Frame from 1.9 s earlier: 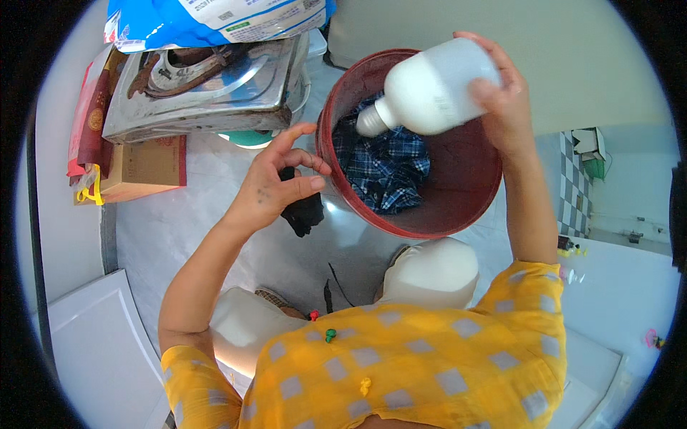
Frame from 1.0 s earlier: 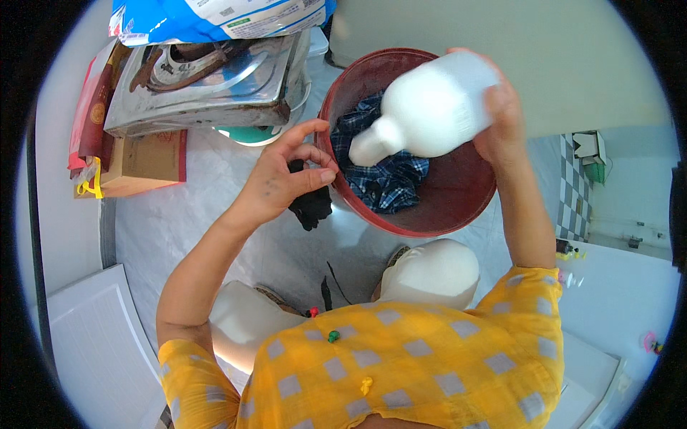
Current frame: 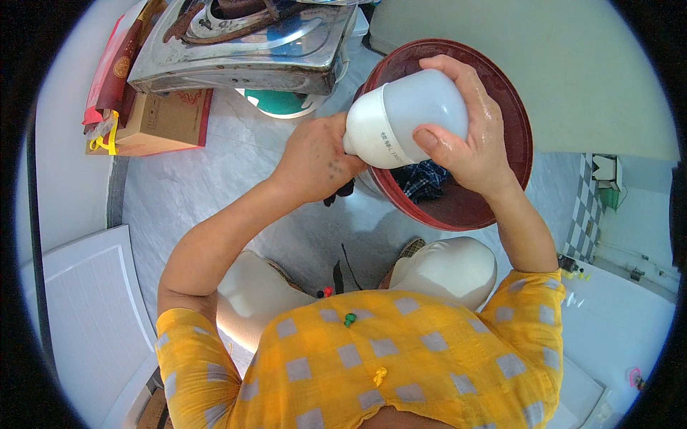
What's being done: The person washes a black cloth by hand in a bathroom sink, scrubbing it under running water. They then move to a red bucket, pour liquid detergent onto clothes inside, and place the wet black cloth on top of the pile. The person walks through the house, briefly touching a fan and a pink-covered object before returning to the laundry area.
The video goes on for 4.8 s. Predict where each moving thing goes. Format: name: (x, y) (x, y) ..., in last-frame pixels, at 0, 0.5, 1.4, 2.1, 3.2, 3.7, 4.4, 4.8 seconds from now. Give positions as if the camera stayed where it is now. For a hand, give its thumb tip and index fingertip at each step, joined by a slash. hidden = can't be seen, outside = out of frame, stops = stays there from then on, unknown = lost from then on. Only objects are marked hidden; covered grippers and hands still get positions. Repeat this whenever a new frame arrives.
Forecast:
large white light bulb: (406, 119) (418, 110) (430, 107) (405, 128) (409, 121) (447, 126) (579, 213) (636, 367)
small black cloth: (340, 192) (344, 199) (348, 192) (342, 197) (341, 197) (326, 191) (381, 316) hidden
left hand: (368, 162)/(369, 133) (385, 168)/(387, 146) (387, 157)/(383, 121) (379, 167)/(377, 139) (377, 172)/(377, 140) (350, 171)/(351, 159) (396, 270)/(389, 271) unknown
right hand: (411, 134)/(429, 65) (446, 109)/(436, 53) (465, 94)/(454, 61) (409, 151)/(428, 74) (431, 123)/(435, 76) (457, 126)/(455, 92) (581, 226)/(575, 170) unknown

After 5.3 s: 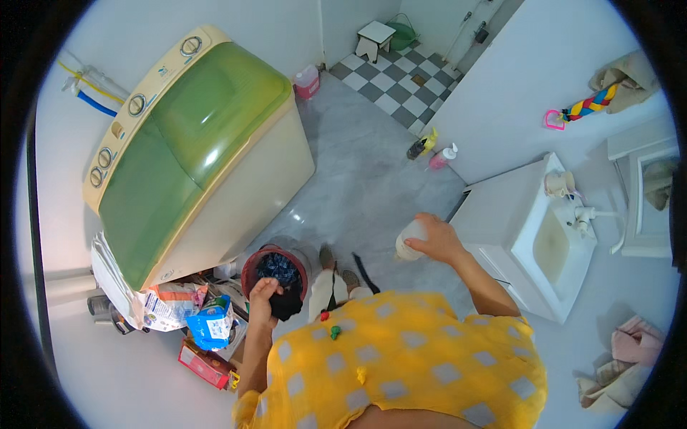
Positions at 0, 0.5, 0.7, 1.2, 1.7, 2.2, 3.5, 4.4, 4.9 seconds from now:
large white light bulb: (410, 241) (429, 156) (438, 136) (446, 73) (443, 47) (442, 39) (524, 55) hidden hidden
small black cloth: (286, 304) (297, 157) (319, 111) (363, 43) (377, 1) outside outside outside outside
left hand: (273, 280)/(277, 285) (296, 135)/(296, 141) (318, 92)/(317, 97) (357, 31)/(357, 33) outside outside outside outside outside
right hand: (411, 241)/(419, 217) (428, 157)/(443, 141) (437, 135)/(452, 127) (445, 73)/(456, 70) (441, 46)/(455, 49) (438, 36)/(453, 43) (516, 52)/(530, 58) (467, 69)/(470, 78) (425, 62)/(427, 72)

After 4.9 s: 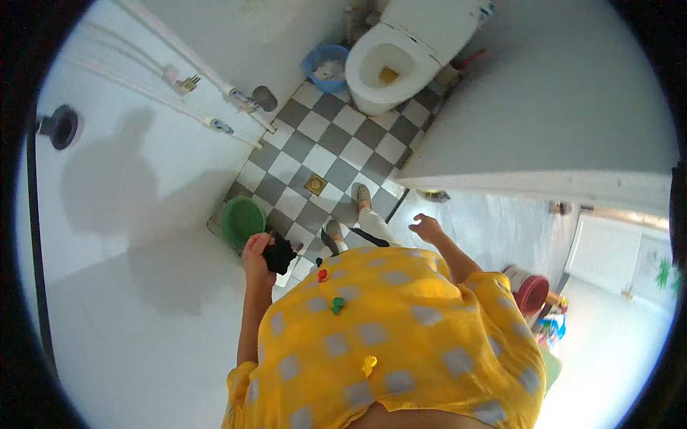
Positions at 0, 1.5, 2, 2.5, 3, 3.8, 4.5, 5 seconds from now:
small black cloth: (279, 254) (501, 248) (561, 239) (581, 252) (588, 258) (570, 243) (564, 250) (577, 264)
blue plaid folding umbrella: hidden (523, 291) (523, 291) (523, 291) (523, 291) (523, 291) (525, 289) (553, 294)
red plastic bucket: (526, 292) (526, 292) (526, 292) (526, 292) (526, 292) (526, 292) (526, 292) (553, 296)
left hand: (266, 236)/(266, 237) (515, 231)/(513, 231) (570, 230)/(570, 229) (589, 245)/(588, 244) (593, 254)/(593, 253) (574, 237)/(573, 237) (567, 245)/(566, 245) (578, 261)/(578, 261)
right hand: (409, 229)/(415, 221) (480, 301)/(481, 300) (517, 291)/(515, 293) (534, 290)/(531, 291) (532, 298)/(527, 301) (533, 281)/(530, 284) (525, 280)/(523, 280) (551, 305)/(551, 304)

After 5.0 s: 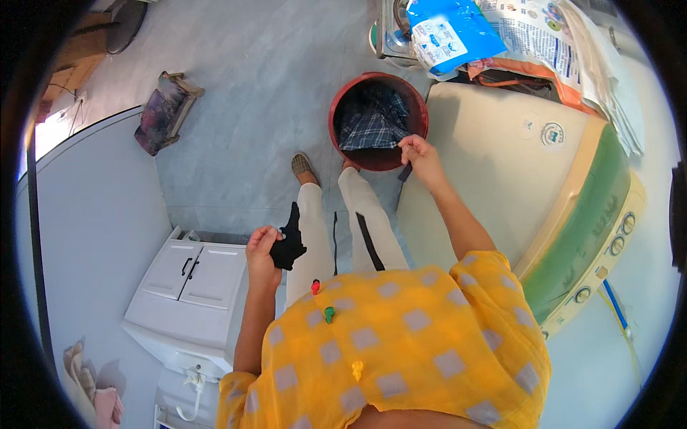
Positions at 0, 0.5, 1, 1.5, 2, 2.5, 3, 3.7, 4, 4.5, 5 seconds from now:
small black cloth: (287, 243) (294, 242) (296, 227) (317, 178) (323, 178) (306, 201) (210, 190) (219, 122) (237, 122) (388, 324) (333, 135)
blue plaid folding umbrella: (371, 120) (404, 122) (329, 123) (340, 125) (350, 121) (374, 150) (385, 134) (421, 116) (447, 125) (459, 149) (416, 229)
red plastic bucket: (378, 120) (389, 124) (334, 129) (337, 125) (346, 124) (322, 110) hidden hidden hidden hidden (380, 177)
left hand: (273, 229)/(274, 231) (281, 223)/(282, 224) (288, 210)/(288, 212) (313, 160)/(304, 159) (315, 160)/(311, 163) (306, 176)/(303, 165) (201, 160)/(206, 144) (200, 56)/(237, 23) (258, 37)/(279, 18) unknown
right hand: (404, 145)/(400, 147) (405, 151)/(398, 147) (350, 147)/(352, 142) (342, 141)/(362, 131) (339, 138)/(352, 132) (392, 154)/(393, 146) (401, 164)/(401, 144) (404, 149)/(405, 125) (422, 149)/(424, 123) (414, 141)/(421, 113) (433, 184)/(453, 171)

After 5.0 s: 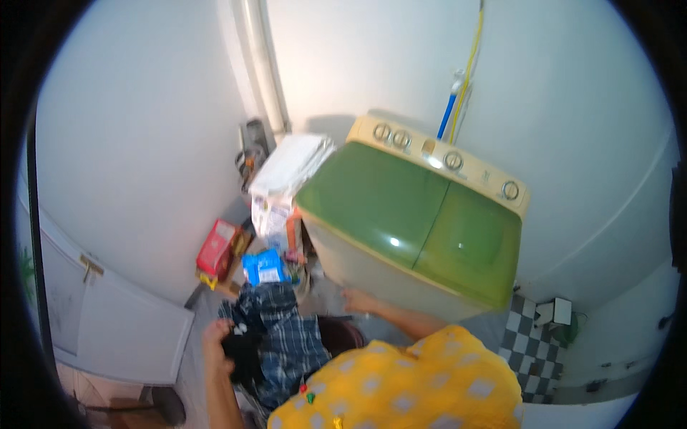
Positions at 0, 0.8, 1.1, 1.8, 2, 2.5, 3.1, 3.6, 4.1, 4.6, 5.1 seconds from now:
small black cloth: (243, 349) (228, 327) (227, 328) (215, 346) (226, 388) (259, 339) (337, 268) (271, 321) (290, 278) (351, 199) (348, 223)
blue plaid folding umbrella: (281, 341) (248, 304) (254, 328) (253, 326) (252, 313) (276, 314) (396, 184) (392, 198) (366, 214) stops
left hand: (226, 329)/(227, 326) (203, 303)/(205, 298) (204, 297)/(207, 293) (197, 341)/(170, 317) (233, 369)/(192, 335) (277, 335)/(257, 311) (341, 239)/(332, 229) (249, 295)/(257, 296) (257, 269)/(273, 262) (251, 359)/(254, 356) (258, 405)/(261, 402)
right hand: (342, 311)/(339, 296) (291, 320)/(278, 266) (282, 326)/(270, 271) (265, 301)/(259, 289) (263, 295)/(256, 281) (259, 320)/(245, 297) (377, 173)/(375, 165) (377, 181)/(378, 165) (301, 285)/(284, 261) (357, 191)/(354, 175) (291, 251)/(283, 238)

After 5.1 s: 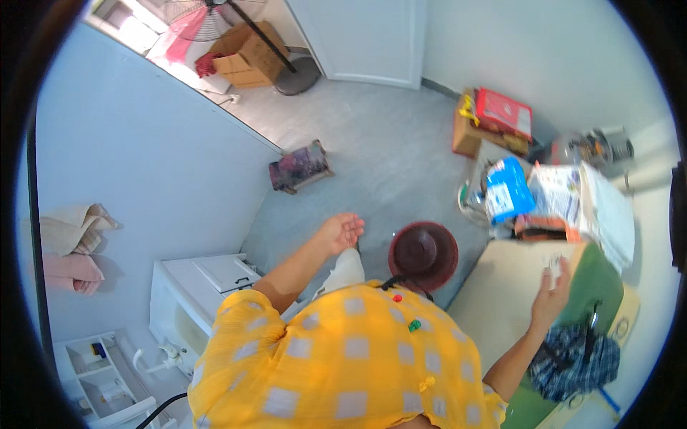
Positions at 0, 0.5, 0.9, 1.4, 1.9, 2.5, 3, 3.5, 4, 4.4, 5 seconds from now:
left hand: (350, 216)/(353, 218) (264, 172)/(267, 173) (265, 137)/(268, 137) (257, 101)/(260, 101) (228, 69)/(231, 69) (208, 62)/(211, 61) (210, 62)/(212, 60) (214, 61)/(215, 61) (212, 61)/(213, 61) (210, 62)/(211, 62) (206, 66)/(207, 66)
right hand: (551, 273)/(563, 260) (393, 163)/(398, 150) (373, 93)/(376, 85) (315, 29)/(312, 25) (269, 20)/(267, 18) (243, 22)/(241, 23) (238, 21)/(238, 23) (252, 28)/(256, 29) (219, 29)/(223, 33) (219, 31)/(224, 35) (209, 36)/(213, 40)

